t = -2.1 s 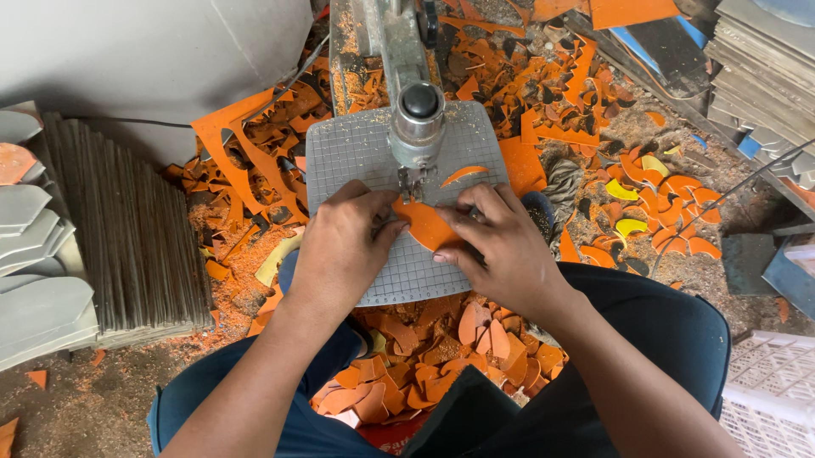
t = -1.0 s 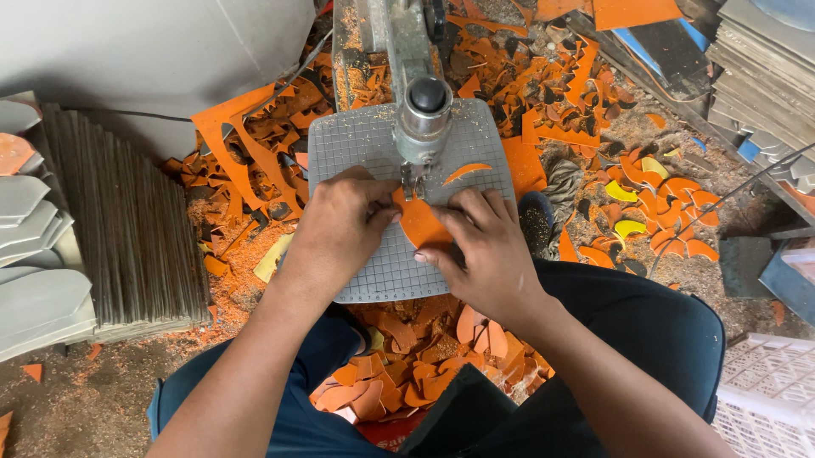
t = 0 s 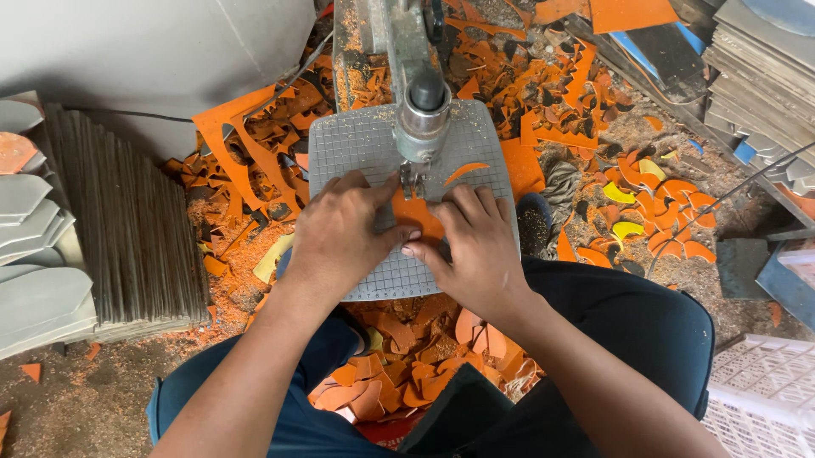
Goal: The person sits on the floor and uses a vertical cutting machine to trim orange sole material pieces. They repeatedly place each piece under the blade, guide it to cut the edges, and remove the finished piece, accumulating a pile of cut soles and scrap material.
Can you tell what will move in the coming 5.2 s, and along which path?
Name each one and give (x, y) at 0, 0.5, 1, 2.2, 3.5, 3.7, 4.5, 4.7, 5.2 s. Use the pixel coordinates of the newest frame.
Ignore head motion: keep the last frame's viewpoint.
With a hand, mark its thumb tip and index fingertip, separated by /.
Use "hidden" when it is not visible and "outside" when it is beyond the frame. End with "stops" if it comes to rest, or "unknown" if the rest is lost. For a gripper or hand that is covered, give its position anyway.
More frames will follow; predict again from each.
orange leaf-shaped sole piece: (415, 214) (415, 210) (416, 207) (418, 211) (410, 203) (409, 202) (406, 197) stops
left hand: (417, 241)/(395, 178) (415, 234)/(397, 173) (413, 231)/(403, 172) (426, 257)/(399, 180) (408, 243)/(407, 168) (409, 245)/(407, 166) (403, 234)/(400, 171) (410, 235)/(394, 168) (417, 223)/(399, 170)
right hand: (406, 250)/(435, 210) (402, 247)/(433, 208) (400, 245)/(437, 209) (439, 236)/(446, 191) (423, 236)/(439, 175) (421, 234)/(437, 174) (425, 225)/(444, 174) (465, 197)/(447, 167) (472, 200)/(446, 178)

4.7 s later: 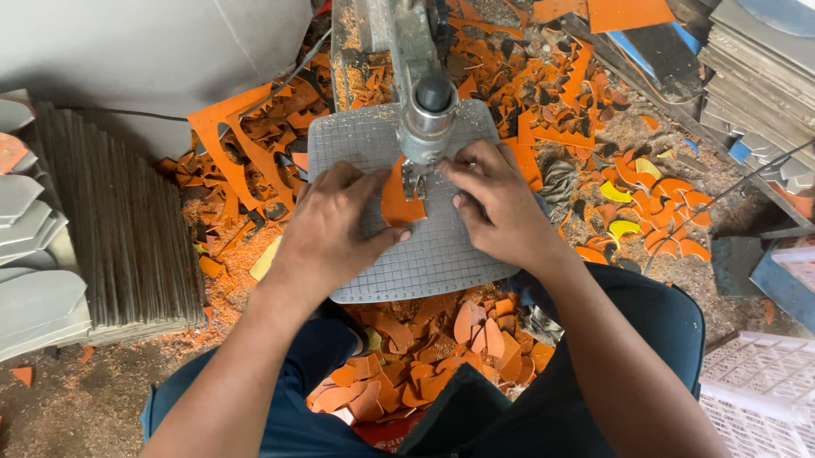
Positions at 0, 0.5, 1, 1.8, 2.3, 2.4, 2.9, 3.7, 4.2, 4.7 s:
orange leaf-shaped sole piece: (400, 200) (401, 195) (396, 190) (394, 186) (393, 183) (393, 181) (392, 177) (393, 171) (394, 152) (428, 150)
left hand: (403, 236)/(387, 170) (409, 225)/(391, 173) (404, 223)/(392, 168) (401, 212)/(390, 166) (400, 209)/(390, 168) (399, 207)/(389, 169) (402, 206)/(388, 167) (400, 201)/(386, 164) (389, 166)/(383, 140) (334, 164)/(339, 135)
right hand: (457, 199)/(439, 169) (464, 201)/(438, 179) (465, 201)/(439, 180) (463, 199)/(439, 175) (462, 199)/(441, 175) (462, 198)/(442, 174) (462, 195)/(442, 172) (462, 194)/(444, 171) (465, 185)/(446, 154) (433, 173)/(445, 162)

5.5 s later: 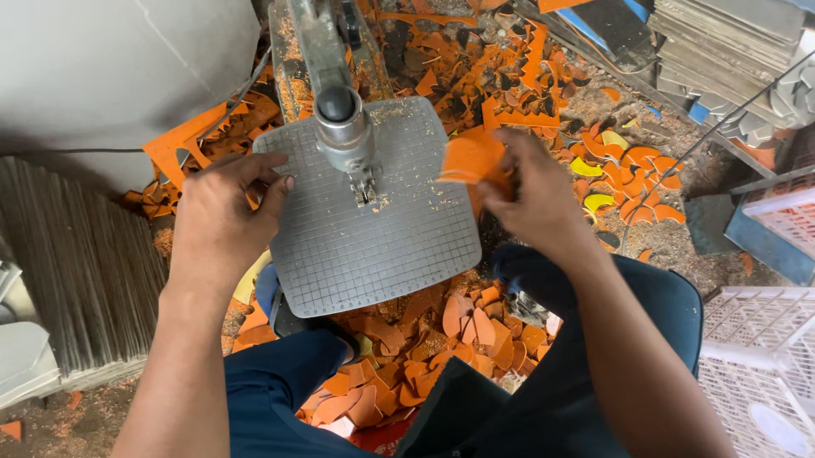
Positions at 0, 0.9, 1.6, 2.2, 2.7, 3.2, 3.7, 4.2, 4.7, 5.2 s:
orange curved sole piece: hidden hidden hidden (399, 229) (383, 242) (385, 244) (402, 236) (418, 233) (384, 247) (371, 239)
left hand: (283, 179)/(279, 154) (342, 232)/(320, 231) (345, 232)/(320, 235) (341, 226)/(344, 243) (346, 240)/(343, 231) (353, 254)/(331, 237) (362, 258)/(349, 245) (391, 278)/(404, 279) (365, 254)/(350, 242) (365, 268)/(335, 233)
right hand: (488, 188)/(503, 135) (412, 344)/(416, 327) (402, 314)/(392, 299) (423, 235)/(412, 216) (403, 267)/(397, 244) (412, 270)/(414, 222) (427, 237)/(431, 215) (402, 292)/(396, 267) (418, 248)/(417, 232) (405, 256)/(406, 232)

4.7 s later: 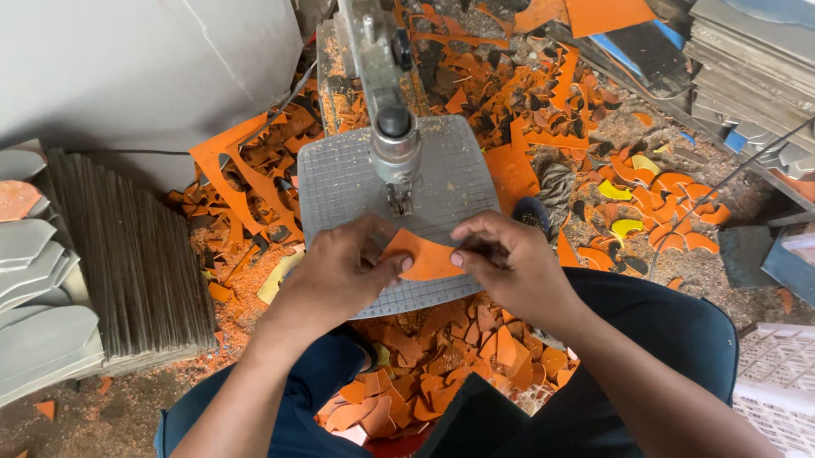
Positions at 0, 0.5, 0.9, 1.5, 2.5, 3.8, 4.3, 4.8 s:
orange curved sole piece: (423, 257) (411, 249) (414, 241) (412, 239) (407, 236) (402, 233) stops
left hand: (406, 263)/(391, 251) (405, 276)/(378, 242) (401, 263)/(388, 222) (399, 262)/(388, 221) (394, 256)/(391, 212) (384, 251)/(386, 204) (382, 243)/(375, 206) (404, 259)/(380, 205)
right hand: (455, 260)/(455, 245) (442, 267)/(445, 244) (439, 268)/(443, 235) (437, 265)/(441, 239) (432, 258)/(447, 240) (426, 263)/(442, 243) (422, 256)/(439, 240) (418, 253)/(437, 242)

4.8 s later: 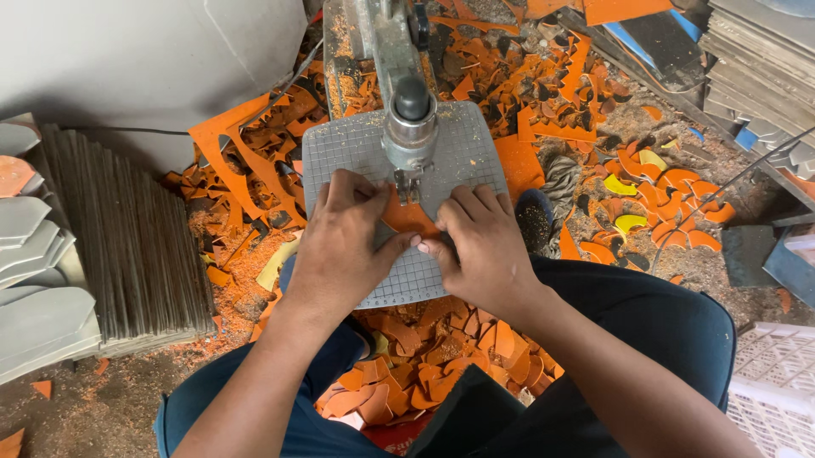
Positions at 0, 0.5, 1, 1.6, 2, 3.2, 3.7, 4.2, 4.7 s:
orange curved sole piece: (407, 215) (406, 213) (406, 211) (404, 209) (402, 210) (402, 208) (400, 205) (397, 201) (396, 199)
left hand: (410, 247)/(387, 191) (404, 239)/(386, 181) (405, 235)/(388, 174) (399, 234)/(384, 170) (402, 235)/(378, 186) (407, 239)/(382, 190) (401, 236)/(383, 183) (402, 236)/(386, 178) (401, 233)/(387, 177)
right hand: (424, 242)/(444, 231) (419, 241)/(440, 230) (419, 238)/(439, 226) (419, 246)/(437, 220) (445, 304)/(429, 247) (431, 306)/(425, 240) (429, 304)/(418, 236) (419, 308)/(415, 235) (417, 305)/(415, 232)

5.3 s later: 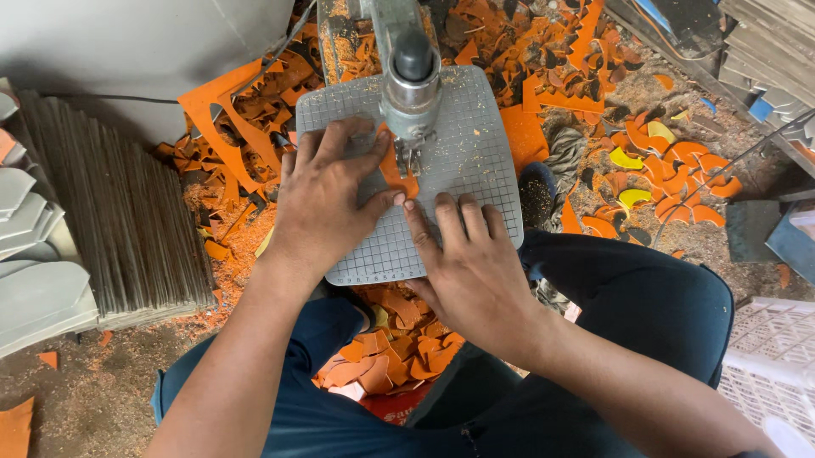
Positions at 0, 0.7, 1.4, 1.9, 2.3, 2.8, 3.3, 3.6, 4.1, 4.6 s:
orange curved sole piece: (395, 172) (392, 167) (390, 159) (392, 163) (390, 158) (391, 156) (391, 154) (389, 152) (372, 121) (454, 110)
left hand: (397, 206)/(387, 144) (396, 204)/(385, 144) (392, 194)/(384, 138) (402, 205)/(375, 150) (401, 196)/(379, 151) (400, 197)/(386, 149) (397, 193)/(386, 140) (394, 189)/(385, 134) (364, 136)/(344, 110) (331, 142)/(324, 128)
right hand: (410, 283)/(411, 205) (406, 284)/(409, 203) (410, 286)/(406, 198) (457, 164)/(436, 145) (455, 165)/(436, 149) (459, 166)/(436, 140) (456, 163)/(439, 138) (455, 161)/(436, 135) (444, 156)/(432, 114) (460, 141)/(478, 91)

